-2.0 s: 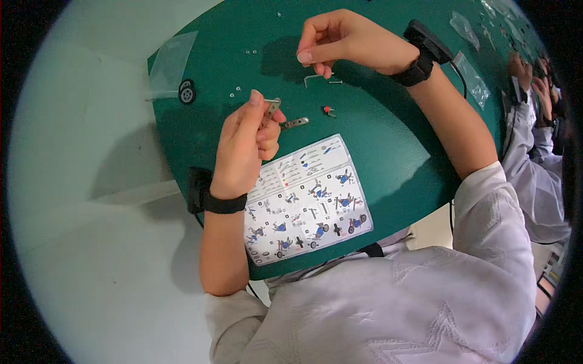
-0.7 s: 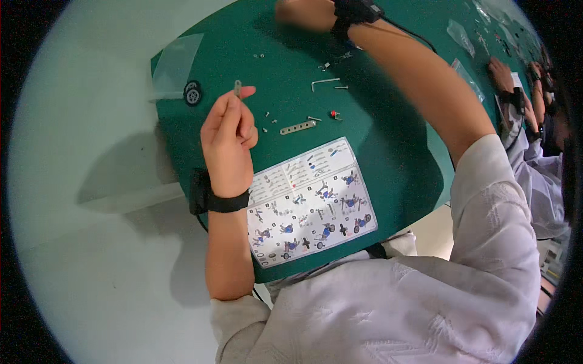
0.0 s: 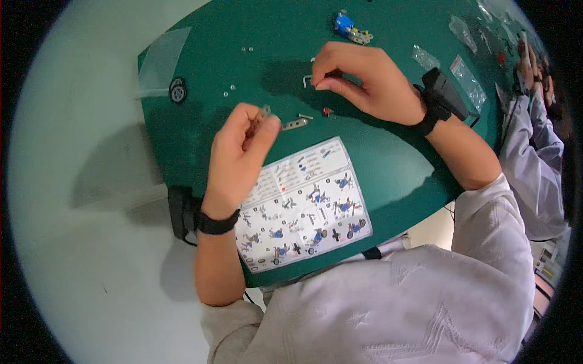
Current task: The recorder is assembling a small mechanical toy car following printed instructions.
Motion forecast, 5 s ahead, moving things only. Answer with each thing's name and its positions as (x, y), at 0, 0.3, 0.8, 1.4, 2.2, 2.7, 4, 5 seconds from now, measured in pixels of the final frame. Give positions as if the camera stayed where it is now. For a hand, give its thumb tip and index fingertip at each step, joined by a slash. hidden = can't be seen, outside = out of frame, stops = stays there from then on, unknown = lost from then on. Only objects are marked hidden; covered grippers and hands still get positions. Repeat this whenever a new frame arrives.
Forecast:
flat perforated metal strip: (261, 117) (287, 144) (292, 148) (293, 155) (282, 155) stops
left hand: (279, 121)/(272, 126) (289, 136)/(288, 123) (290, 129)/(288, 121) (286, 130)/(282, 124) (292, 142)/(286, 130) (284, 136)/(283, 129) stops
right hand: (323, 89)/(322, 80) (325, 107)/(318, 98) (317, 117)/(313, 109) (326, 93)/(320, 83) (377, 8)/(373, 1) (367, 76)/(372, 66) (381, 25)/(357, 31) (373, 45)/(353, 33)

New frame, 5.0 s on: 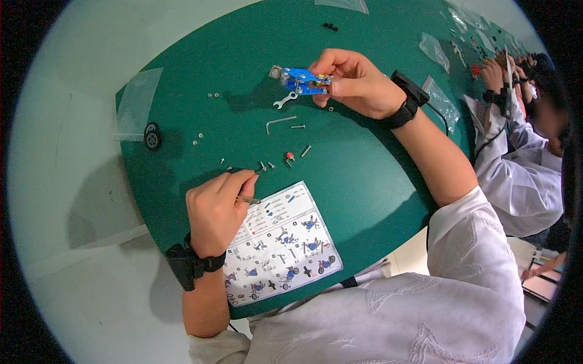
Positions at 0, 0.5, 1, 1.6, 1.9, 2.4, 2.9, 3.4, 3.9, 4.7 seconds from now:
flat perforated metal strip: (249, 199) (248, 199) (248, 199) (247, 199) (247, 199) (247, 199) (249, 198) (249, 197) (250, 199) (150, 162)
blue partly assembled toy body: (302, 80) (302, 78) (302, 81) (302, 85) (303, 87) (305, 91) (309, 90) (306, 79) (314, 44) (318, 54)
left hand: (250, 181)/(248, 175) (251, 181)/(249, 175) (251, 181)/(248, 175) (251, 181)/(247, 174) (251, 181)/(248, 175) (252, 181)/(249, 174) (252, 180)/(250, 174) (253, 180)/(251, 173) (253, 180)/(251, 173) (149, 172)/(161, 157)
right hand: (331, 90)/(312, 77) (338, 78)/(318, 79) (338, 78)/(320, 81) (339, 81)/(321, 83) (341, 84)/(320, 85) (343, 89)/(318, 84) (346, 79)/(323, 86) (336, 61)/(307, 77) (344, 36)/(309, 42) (349, 37)/(350, 41)

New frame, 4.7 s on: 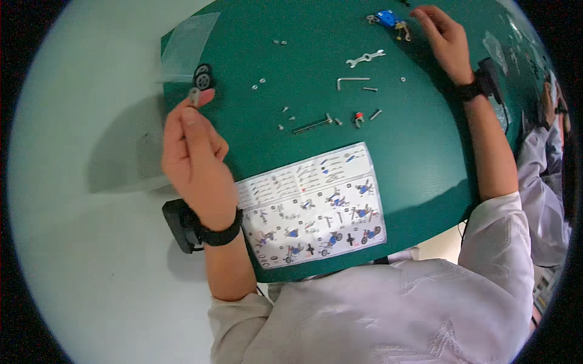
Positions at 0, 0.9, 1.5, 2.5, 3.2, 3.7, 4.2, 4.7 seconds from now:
flat perforated metal strip: (194, 99) hidden hidden hidden hidden hidden hidden (327, 129)
perforated metal strip with end screw: (312, 126) (312, 126) (312, 126) (315, 113) (316, 112) (318, 114) stops
long silver screw: (375, 115) (375, 115) (374, 108) (369, 87) hidden hidden hidden hidden
short silver screw: (338, 121) (338, 121) (338, 121) (338, 121) (338, 121) (328, 120) (334, 119) (336, 109)
left hand: (192, 109)/(209, 95) (300, 199)/(305, 193) (298, 176)/(305, 164) (291, 126)/(295, 115) (301, 123)/(304, 115) (316, 127)/(315, 118) (312, 129)/(311, 121) (307, 135)/(315, 125)
right hand: (419, 14)/(418, 18) (435, 93)/(428, 97) (385, 110)/(382, 103) (389, 78)/(388, 73) (351, 120)/(355, 111) (344, 130)/(342, 117) (348, 130)/(346, 115) (350, 116)/(347, 106)

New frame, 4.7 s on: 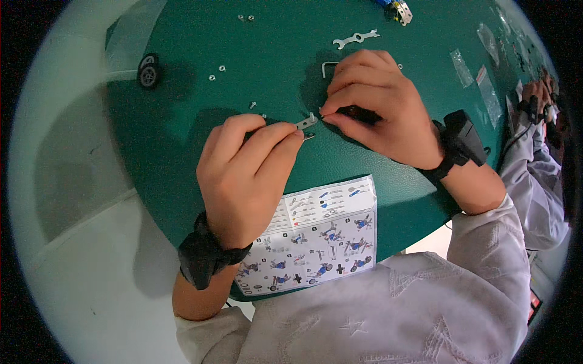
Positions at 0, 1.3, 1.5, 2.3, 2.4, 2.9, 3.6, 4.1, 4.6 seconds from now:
flat perforated metal strip: (308, 137) (310, 144) (312, 142) (314, 133) (316, 132) (312, 167) (317, 157) stops
short silver screw: (321, 114) (316, 127) (316, 126) (317, 119) (320, 119) hidden hidden (327, 114) (333, 106)
left hand: (284, 147)/(294, 136) (280, 160)/(294, 140) (282, 166)/(295, 141) (290, 149)/(302, 131) (285, 147)/(300, 131) (295, 177)/(301, 170) (247, 133)/(235, 166) (218, 76)/(197, 111) (201, 70)/(179, 113)
right hand: (337, 119)/(335, 109) (334, 136)/(336, 125) (335, 137)/(336, 125) (336, 129)/(339, 121) (338, 128)/(340, 121) (326, 154)/(328, 149) (339, 156)/(334, 126) (353, 125)/(354, 116) (349, 115)/(350, 102)

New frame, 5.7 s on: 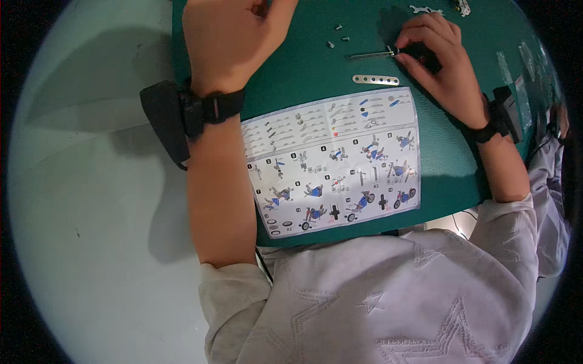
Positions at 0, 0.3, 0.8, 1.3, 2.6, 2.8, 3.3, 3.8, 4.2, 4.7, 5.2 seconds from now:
left hand: outside/(258, 5) outside/(244, 9) outside/(242, 12) outside/(241, 15) outside/(262, 16) outside/(266, 14) outside/(265, 13) outside/(263, 12) outside/(258, 19) outside/(234, 17) outside/(225, 11)
right hand: (406, 57)/(404, 44) (409, 60)/(409, 46) (410, 62)/(411, 52) (408, 63)/(405, 52) (439, 37)/(436, 28) (435, 47)/(433, 36) (433, 51)/(432, 41) (433, 53)/(432, 45) (435, 57)/(436, 51) (451, 35)/(455, 34) (460, 17)/(464, 23)

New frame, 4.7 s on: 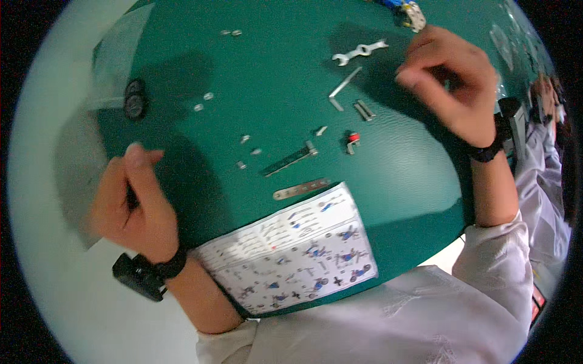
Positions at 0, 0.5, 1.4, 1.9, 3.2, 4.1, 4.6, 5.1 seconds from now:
blue partly assembled toy body: (404, 9) (404, 9) (404, 9) outside (387, 8) (346, 211) (344, 198) (347, 196)
left hand: (132, 144)/(149, 156) (124, 139)/(139, 150) (237, 168)/(232, 163) (229, 164)/(223, 161) (238, 162)/(233, 147) (299, 208)/(320, 184) (286, 199)/(297, 170) (283, 197)/(289, 170)
right hand: (403, 79)/(410, 75) (414, 43)/(421, 48) (409, 40)/(408, 43) (405, 0)/outside (400, 23)/(403, 9) (374, 203)/(368, 172) (389, 180)/(383, 164) (393, 177)/(385, 155)

